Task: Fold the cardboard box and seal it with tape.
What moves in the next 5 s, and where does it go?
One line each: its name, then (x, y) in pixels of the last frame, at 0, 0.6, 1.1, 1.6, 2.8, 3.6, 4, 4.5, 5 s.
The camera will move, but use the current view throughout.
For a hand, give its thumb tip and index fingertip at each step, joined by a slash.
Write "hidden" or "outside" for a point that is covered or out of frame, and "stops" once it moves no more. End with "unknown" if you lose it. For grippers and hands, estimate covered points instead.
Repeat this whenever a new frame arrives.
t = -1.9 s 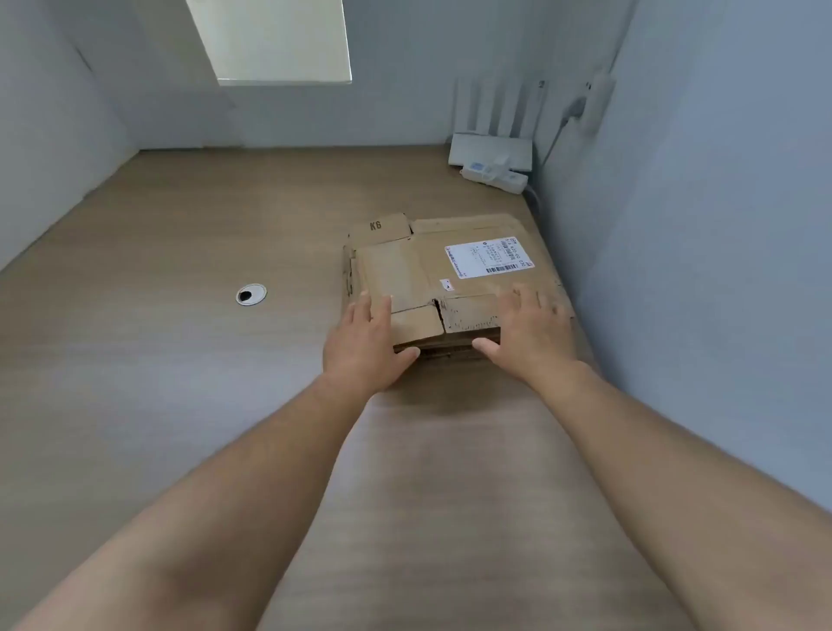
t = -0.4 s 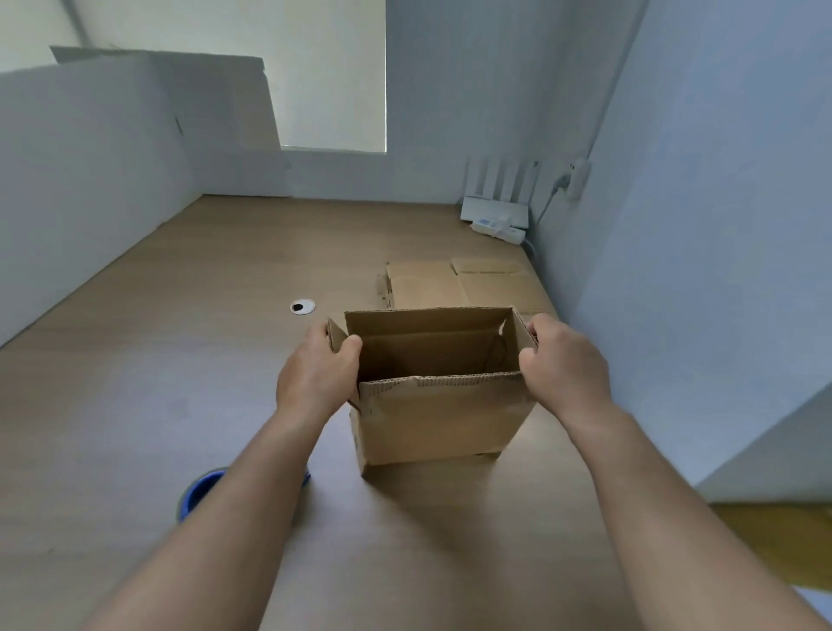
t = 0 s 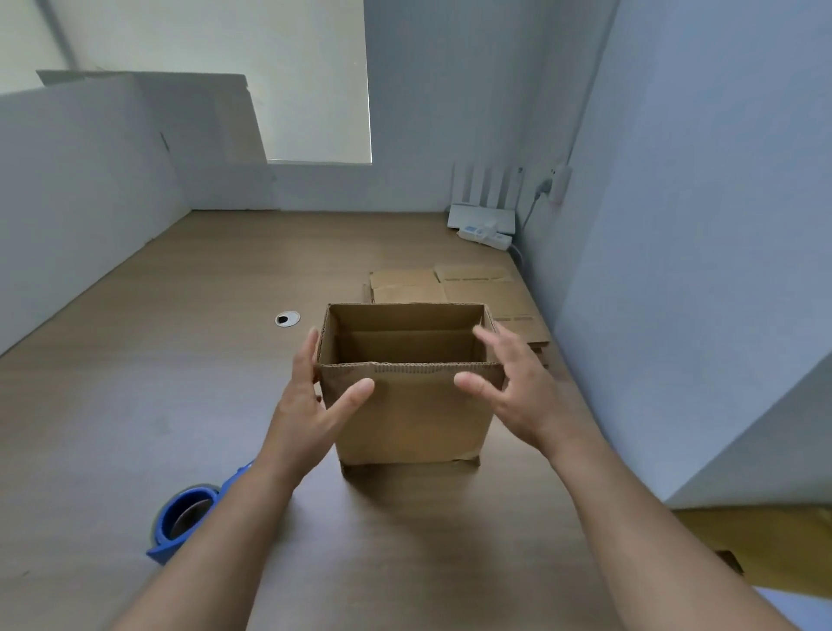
brown cardboard box with shipping label: (410, 386) (405, 380) (399, 394) (427, 405) (408, 403) (421, 416) (424, 413) (428, 399) (428, 399)
blue tape dispenser: (198, 513) (198, 513) (198, 513) (198, 513) (214, 502) (372, 369) (388, 365) (358, 355) (373, 356)
left hand: (373, 378)/(326, 326) (363, 378)/(353, 376) (345, 373)/(331, 361) (373, 388)/(350, 363) (260, 514)/(206, 515) (388, 394)/(359, 361) (391, 390)/(372, 359) (368, 377)/(346, 360) (384, 379)/(355, 359)
right hand: (454, 373)/(471, 325) (458, 367)/(461, 305) (460, 380)/(479, 341) (474, 374)/(473, 341) (431, 379)/(431, 376) (434, 387)/(430, 352) (430, 364)/(431, 363) (486, 347)/(487, 359) (494, 355)/(497, 364)

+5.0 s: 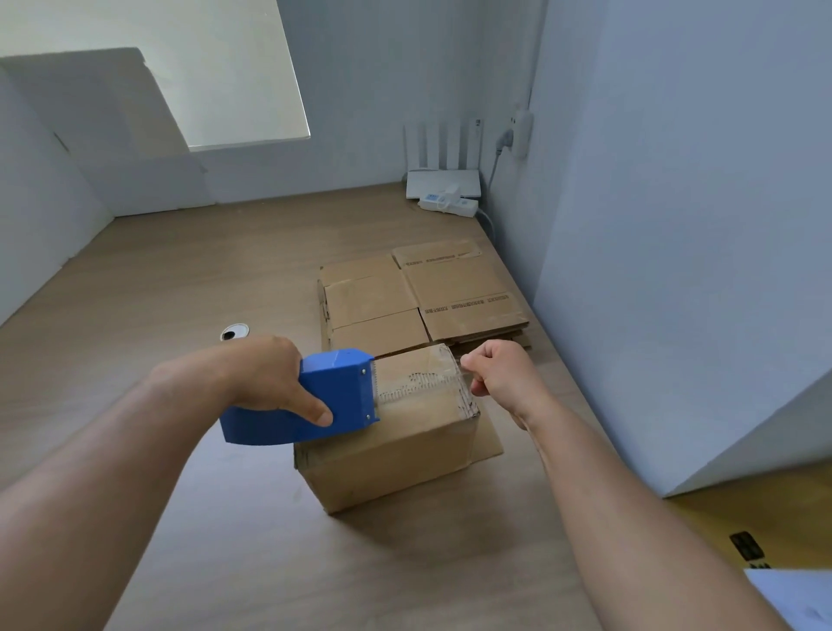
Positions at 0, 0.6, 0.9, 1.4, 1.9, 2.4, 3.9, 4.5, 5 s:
brown cardboard box with shipping label: (394, 432) (393, 431) (394, 432) (386, 435) (369, 435) (362, 439) (357, 449) (363, 444) (366, 442)
blue tape dispenser: (306, 399) (314, 401) (316, 402) (309, 402) (160, 458) (117, 478) (174, 535) stops
left hand: (332, 415)/(297, 391) (341, 417)/(303, 390) (341, 417)/(305, 389) (338, 416)/(304, 392) (202, 462)/(164, 458) (107, 496)/(144, 480) (226, 463)/(207, 445) (340, 401)/(281, 433) (320, 408)/(300, 434)
right hand: (465, 358)/(469, 370) (463, 368)/(481, 366) (448, 353)/(456, 385) (449, 361)/(465, 394) (439, 362)/(451, 397) (430, 361)/(438, 390) (429, 370)/(434, 404) (350, 398)/(439, 369) (384, 389)/(445, 376)

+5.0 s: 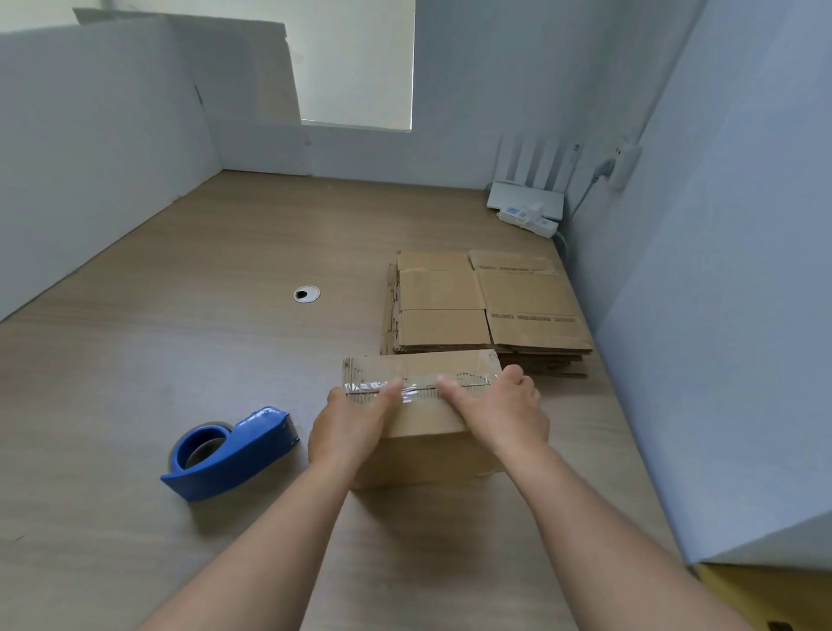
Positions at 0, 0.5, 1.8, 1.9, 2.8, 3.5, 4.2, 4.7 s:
brown cardboard box with shipping label: (422, 416) (424, 418) (463, 444) (455, 445) (444, 422) stops
blue tape dispenser: (231, 453) (231, 453) (231, 453) (231, 453) (240, 445) (347, 452) (302, 490) (292, 476)
left hand: (387, 374)/(358, 395) (338, 389)/(361, 397) (484, 521)/(422, 425) (472, 516)/(415, 421) (263, 460)/(228, 454) (342, 497)/(335, 459) (304, 541)/(308, 493) (306, 509)/(297, 478)
right hand: (448, 373)/(504, 378) (506, 371)/(511, 400) (475, 455)/(489, 412) (464, 446)/(479, 408) (465, 358)/(484, 337) (412, 439)/(421, 391) (520, 438)/(518, 458) (518, 461)/(513, 482)

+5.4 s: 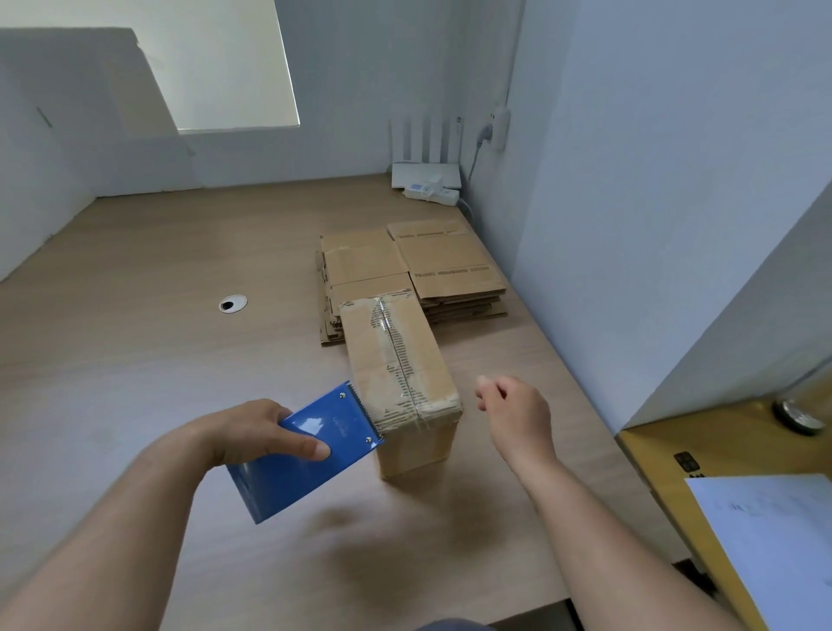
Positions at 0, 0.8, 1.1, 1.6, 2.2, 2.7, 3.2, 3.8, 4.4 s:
blue tape dispenser: (303, 450) (264, 455) (268, 455) (266, 472) (255, 491) stops
left hand: (330, 453)/(312, 453) (292, 460)/(268, 463) (312, 438)/(267, 447) (274, 450)/(247, 444) (396, 392)/(374, 390) (418, 400)/(366, 393) (372, 410)/(374, 386) (370, 423)/(378, 425) (371, 423)/(381, 391)
right hand: (481, 378)/(480, 405) (430, 367)/(447, 384) (428, 371)/(447, 388) (426, 373)/(456, 380) (417, 376)/(454, 386) (422, 404)/(458, 401) (452, 391)/(455, 406) (446, 405)/(460, 414) (420, 384)/(454, 339)

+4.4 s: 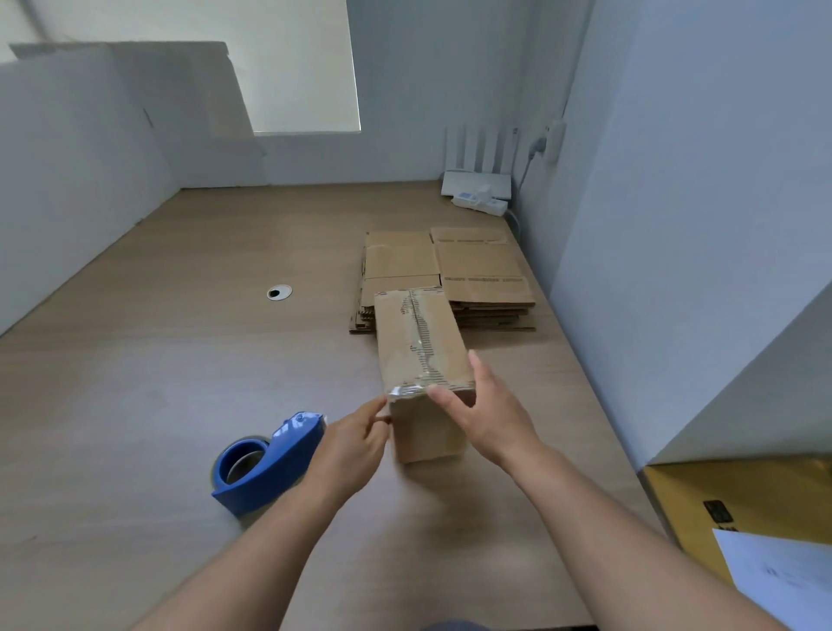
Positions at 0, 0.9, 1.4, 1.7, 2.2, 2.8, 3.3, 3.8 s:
brown cardboard box with shipping label: (424, 368) (441, 383) (429, 383) (416, 380) stops
blue tape dispenser: (266, 464) (266, 464) (266, 464) (266, 464) (266, 464) (282, 448) (321, 415) (287, 405)
left hand: (380, 416)/(395, 388) (396, 370)/(362, 382) (408, 402)/(367, 346) (415, 404)/(389, 354) (330, 417)/(296, 390) (303, 458)/(276, 465) (319, 449)/(315, 427) (285, 422)/(302, 412)
right hand: (429, 385)/(472, 347) (471, 366)/(493, 412) (465, 364)/(462, 359) (407, 394)/(460, 340) (435, 369)/(469, 326) (437, 369)/(439, 354) (375, 387)/(378, 345) (446, 361)/(446, 371)

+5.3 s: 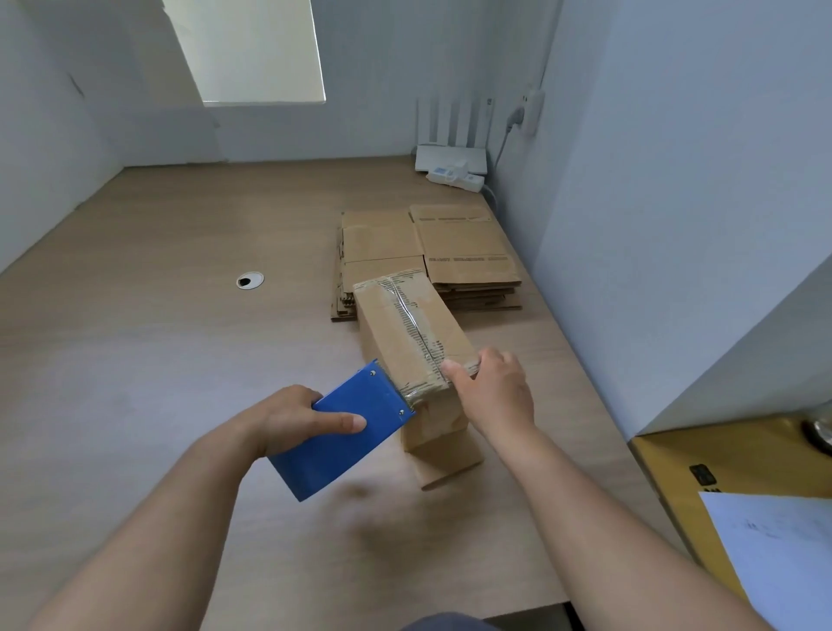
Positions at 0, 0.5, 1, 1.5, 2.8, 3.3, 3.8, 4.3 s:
blue tape dispenser: (341, 431) (323, 443) (288, 427) (271, 456) stops
left hand: (366, 421)/(340, 431) (355, 418)/(313, 435) (294, 428)/(270, 418) (371, 409)/(351, 375) (391, 384)/(403, 369) (384, 387)/(401, 374) (384, 396)/(399, 379) (393, 392)/(403, 374)
right hand: (448, 358)/(476, 361) (448, 360)/(475, 360) (446, 356)/(479, 351) (445, 357)/(477, 360) (472, 377)/(476, 393) (477, 381)/(483, 393) (486, 385)/(486, 389) (482, 387)/(488, 381)

